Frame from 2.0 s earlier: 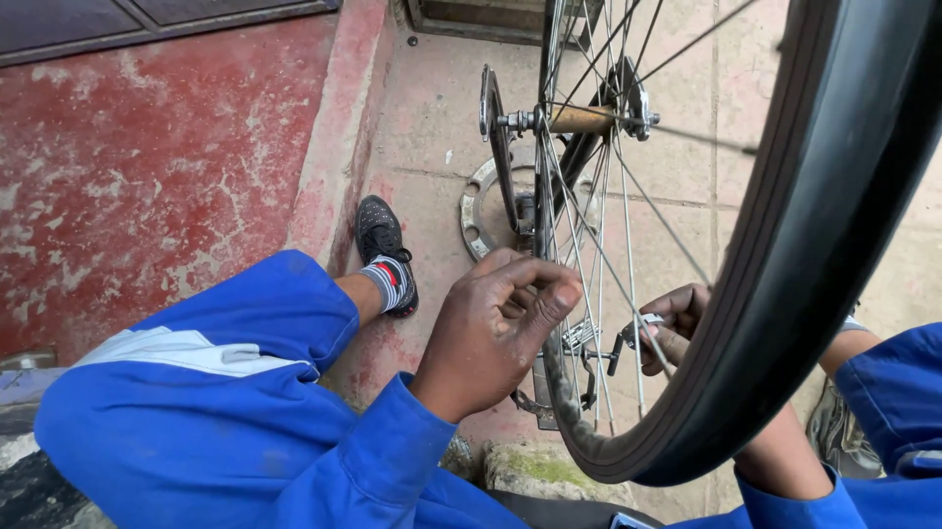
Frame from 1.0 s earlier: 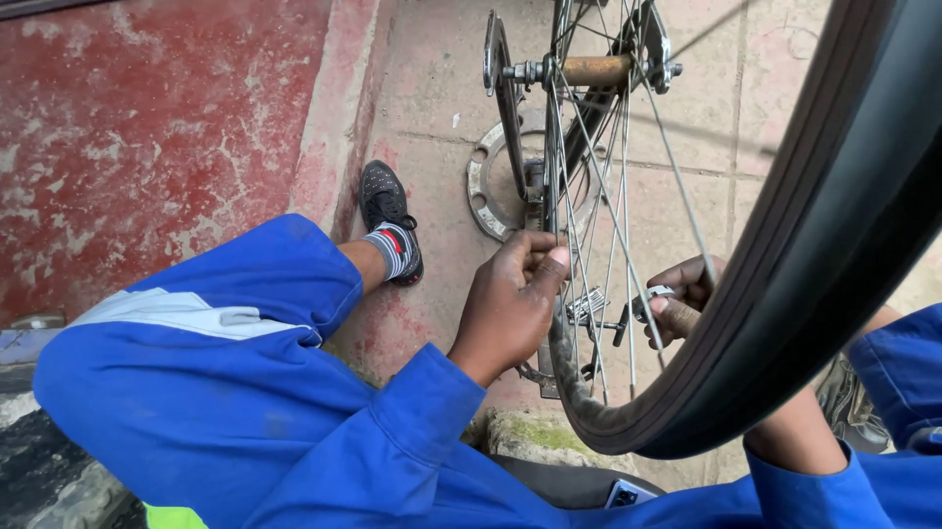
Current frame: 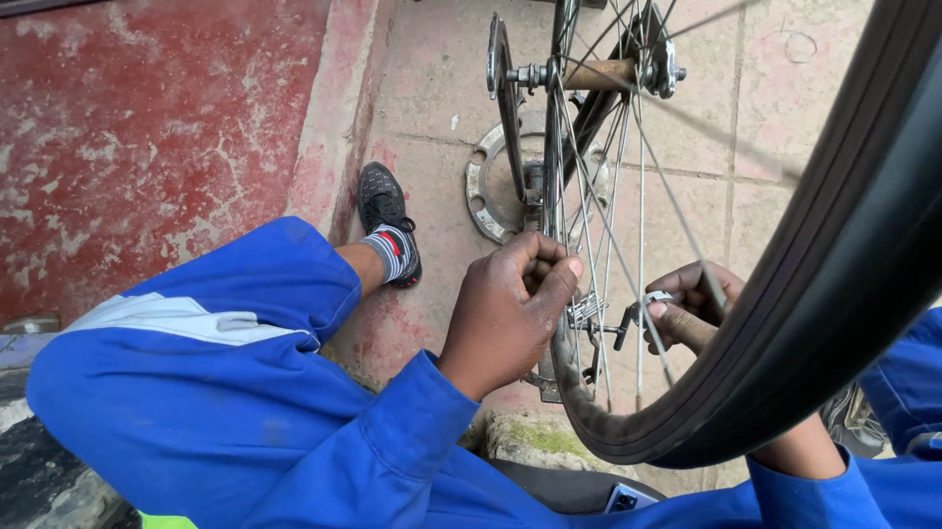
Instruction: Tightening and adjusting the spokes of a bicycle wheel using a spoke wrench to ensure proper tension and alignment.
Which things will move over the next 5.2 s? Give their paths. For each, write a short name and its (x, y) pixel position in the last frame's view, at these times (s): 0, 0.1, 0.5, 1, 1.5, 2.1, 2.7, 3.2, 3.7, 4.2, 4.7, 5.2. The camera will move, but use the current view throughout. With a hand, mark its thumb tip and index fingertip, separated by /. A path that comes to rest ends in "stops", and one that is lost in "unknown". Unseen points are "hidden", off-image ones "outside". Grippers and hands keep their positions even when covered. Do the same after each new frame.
bicycle wheel with black rim: (729, 191) (729, 191) (728, 192) (693, 198) (638, 210) (592, 227) (638, 210) (592, 229) (626, 216) (624, 217) (649, 208) (662, 205)
left hand: (571, 273)/(570, 277) (566, 276)/(565, 271) (572, 273)/(569, 274) (534, 220)/(539, 225) (556, 230)/(569, 273) (523, 228)/(558, 246) (536, 215)/(552, 226) (518, 223)/(558, 271) (538, 220)/(545, 227) (569, 247)/(564, 233) (562, 247)/(560, 237) (547, 246)/(552, 222)
right hand: (653, 308)/(661, 300) (650, 308)/(661, 299) (653, 309)/(661, 301) (657, 305)/(652, 278) (651, 309)/(652, 283) (641, 308)/(641, 287) (644, 305)/(642, 288) (651, 308)/(648, 286) (646, 308)/(640, 286) stops

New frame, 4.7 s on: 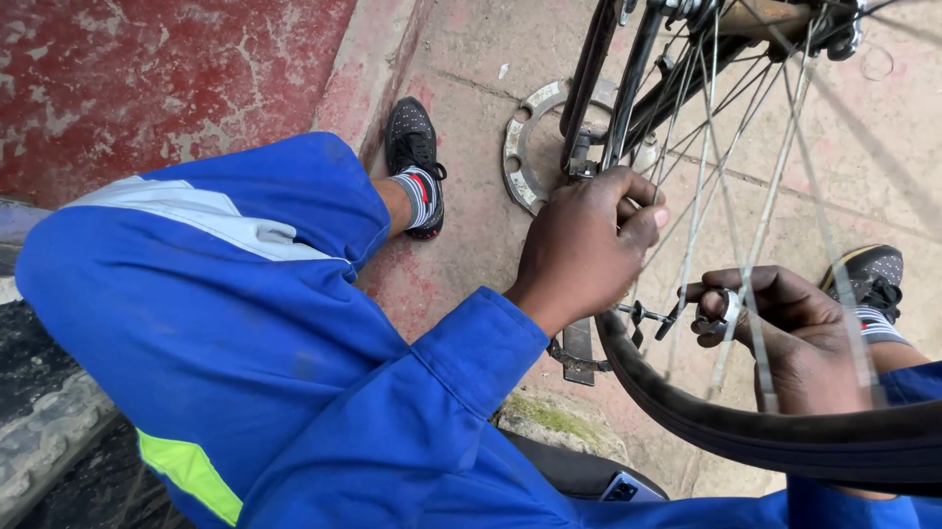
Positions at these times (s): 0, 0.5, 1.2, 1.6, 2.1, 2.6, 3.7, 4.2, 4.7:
round silver spoke wrench: (723, 307) (723, 308) (722, 307) (722, 305) (676, 319) (651, 317) hidden hidden hidden
left hand: (654, 219)/(649, 208) (626, 217)/(632, 193) (643, 230)/(647, 216) (631, 219)/(633, 199) (657, 244)/(655, 241) (661, 247)/(664, 246) (663, 246)/(671, 242) (665, 243)/(667, 240) (666, 249)/(659, 271)
right hand: (728, 304)/(717, 281) (722, 302)/(716, 280) (727, 304)/(721, 283) (723, 295)/(722, 280) (681, 315)/(681, 291) (657, 319)/(654, 296) (641, 328)/(676, 328) (639, 311)/(667, 313) (635, 306)/(659, 313)

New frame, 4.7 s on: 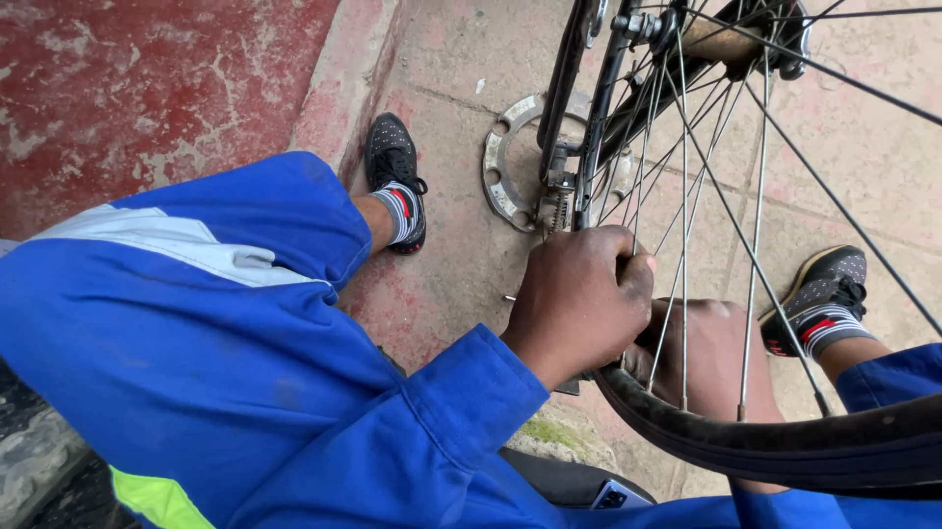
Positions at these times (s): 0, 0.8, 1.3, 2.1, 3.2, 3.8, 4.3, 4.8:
left hand: (640, 267)/(635, 288) (639, 269)/(637, 255) (635, 264)/(622, 212) stops
right hand: (614, 319)/(638, 325) (632, 348)/(628, 294) (619, 333)/(619, 310) (623, 324)/(621, 304) (644, 341)/(629, 310) (648, 341)/(638, 316) (625, 362)/(629, 327) (650, 341)/(627, 310)

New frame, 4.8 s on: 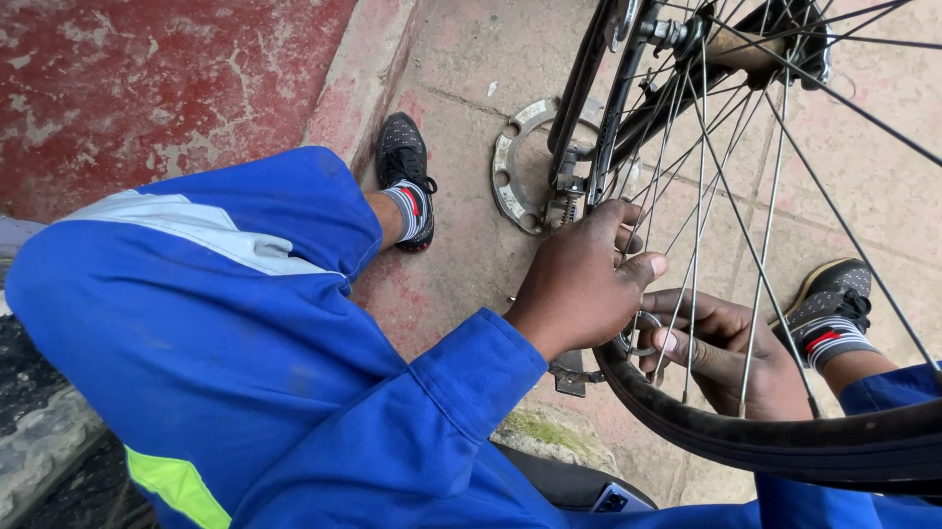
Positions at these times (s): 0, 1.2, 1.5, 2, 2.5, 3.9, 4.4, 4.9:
round silver spoke wrench: (642, 332) (636, 321) (633, 330) (655, 310) (630, 328) (634, 334) (629, 329) (664, 287)
left hand: (651, 264)/(635, 217) (649, 262)/(631, 218) (648, 264)/(634, 214) (629, 235)/(627, 220) (640, 251)/(654, 242) (639, 259)/(661, 244) (637, 259)/(657, 246) (648, 242)/(652, 239)
right hand: (660, 339)/(638, 308) (610, 328)/(631, 321) (653, 346)/(639, 305) (682, 311)/(679, 289) (627, 316)/(627, 298) (653, 351)/(626, 319) (636, 344)/(635, 317) (679, 300)/(664, 275)

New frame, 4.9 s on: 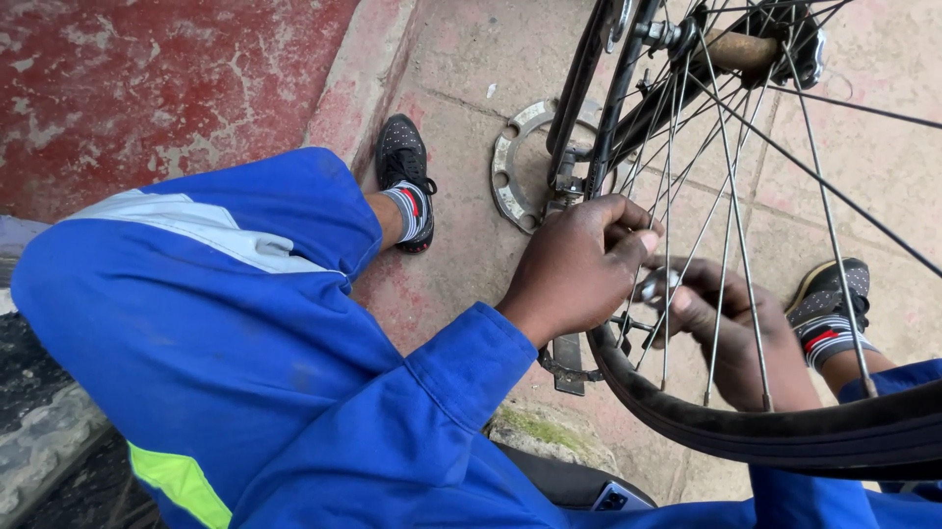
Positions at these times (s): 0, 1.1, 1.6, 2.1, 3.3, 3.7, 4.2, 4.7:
bicycle wheel with black rim: (758, 198) (856, 193) (907, 201) (813, 219) (800, 231) stops
round silver spoke wrench: (659, 285) (685, 281) (720, 284) (709, 326) hidden hidden hidden hidden
left hand: (642, 240)/(647, 237) (746, 216)/(755, 231) (689, 204)/(689, 215) (586, 299)/(582, 291) (580, 316)/(568, 312) stops
right hand: (674, 297)/(659, 273) (690, 291)/(687, 267) (729, 295)/(720, 261) (694, 331)/(694, 292) (657, 328)/(661, 299) (653, 330)/(657, 307) (650, 333)/(652, 312) (647, 334)/(650, 318)

